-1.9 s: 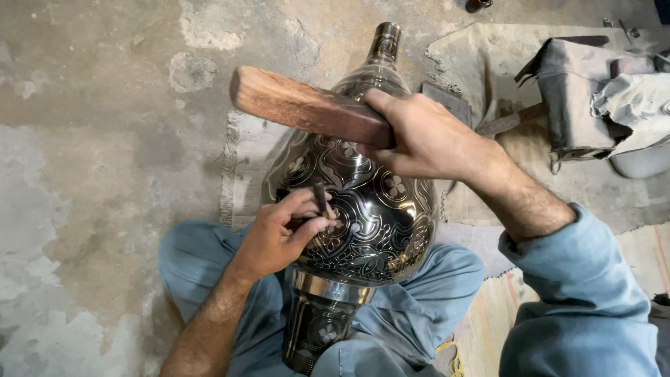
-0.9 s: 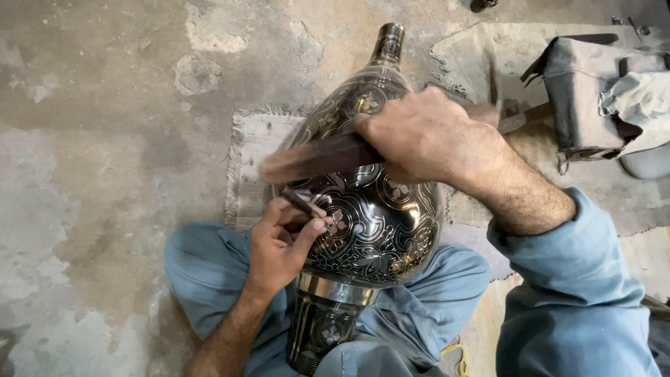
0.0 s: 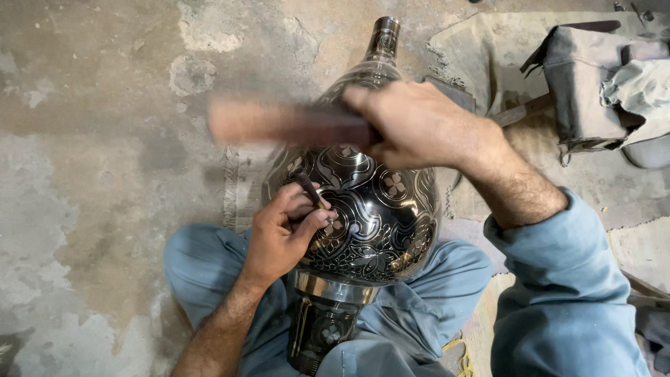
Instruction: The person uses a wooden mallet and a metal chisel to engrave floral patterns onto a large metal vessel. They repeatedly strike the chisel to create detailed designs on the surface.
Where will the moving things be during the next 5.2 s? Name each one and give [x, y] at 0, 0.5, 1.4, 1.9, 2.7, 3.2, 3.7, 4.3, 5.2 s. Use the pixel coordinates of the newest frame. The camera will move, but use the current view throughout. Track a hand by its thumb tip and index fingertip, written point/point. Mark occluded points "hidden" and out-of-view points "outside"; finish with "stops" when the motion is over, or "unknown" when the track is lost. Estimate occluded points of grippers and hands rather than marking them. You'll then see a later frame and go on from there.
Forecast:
wooden mallet: [330, 126] [346, 143] [377, 142] [447, 157] [444, 231] [400, 153] [460, 218] [498, 217] [479, 369]
small metal chisel: [313, 195] [318, 195] [326, 195] [345, 209] [362, 240] [332, 203] [348, 221] [267, 177] [211, 208]
left hand: [324, 215]/[316, 187] [327, 216]/[321, 186] [331, 218]/[330, 188] [339, 227]/[354, 198] [336, 241]/[367, 234] [330, 226]/[340, 195] [338, 237]/[355, 219] [277, 193]/[273, 171] [234, 220]/[215, 198]
right hand: [367, 145]/[351, 109] [389, 146]/[367, 121] [404, 156]/[397, 134] [441, 200]/[437, 161] [444, 220]/[453, 200] [432, 181]/[431, 148] [437, 213]/[441, 176] [454, 232]/[465, 226] [616, 374]/outside

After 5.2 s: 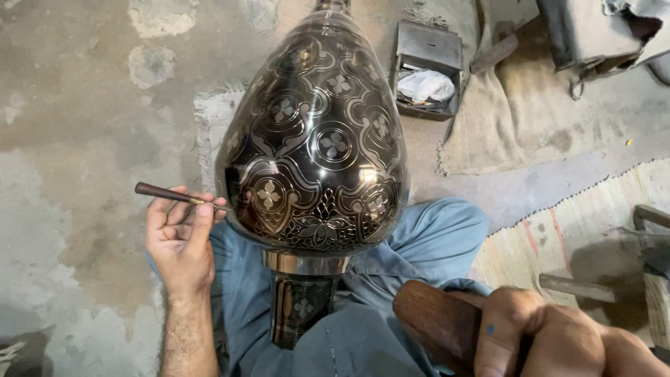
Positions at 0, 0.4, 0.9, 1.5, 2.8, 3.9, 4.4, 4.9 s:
wooden mallet: [461, 330] [556, 271] [459, 181] [348, 125] [229, 122] [231, 122] [258, 98] [352, 96]
small metal chisel: [180, 197] [200, 192] [240, 172] [264, 208] hidden [270, 181] [278, 169] [304, 156]
left hand: [205, 206]/[183, 186] [223, 207]/[202, 183] [259, 187]/[243, 167] [287, 206]/[262, 203] [304, 215]/[268, 202] [290, 190]/[281, 181] [295, 183]/[286, 162] [307, 181]/[303, 147]
right hand: [607, 326]/[584, 372] [468, 267]/[510, 242] [423, 214]/[432, 201] [368, 118]/[372, 93] [243, 188]/[249, 162] [247, 118]/[236, 103] [290, 81]/[271, 72] [398, 112]/[379, 73]

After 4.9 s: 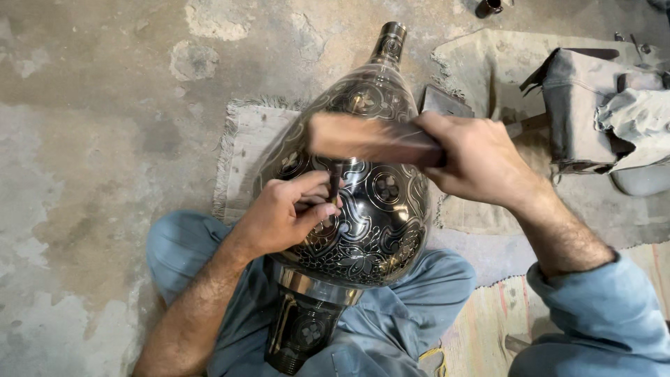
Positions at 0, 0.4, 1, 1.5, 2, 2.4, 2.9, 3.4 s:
wooden mallet: [393, 143] [399, 158] [248, 164] [295, 144] [396, 153] [448, 231] [424, 253] [385, 129]
small metal chisel: [335, 185] [347, 192] [290, 208] [301, 199] [346, 189] [359, 222] [357, 237] [327, 196]
left hand: [332, 209]/[335, 177] [336, 213]/[348, 182] [311, 220]/[302, 208] [317, 214]/[311, 199] [337, 214]/[347, 184] [344, 234]/[370, 220] [332, 240]/[364, 234] [326, 220]/[331, 191]
right hand: [428, 168]/[423, 131] [431, 187]/[425, 148] [265, 150]/[259, 133] [328, 132]/[318, 114] [426, 181]/[420, 140] [442, 242]/[461, 215] [437, 248]/[443, 233] [416, 181]/[417, 147]

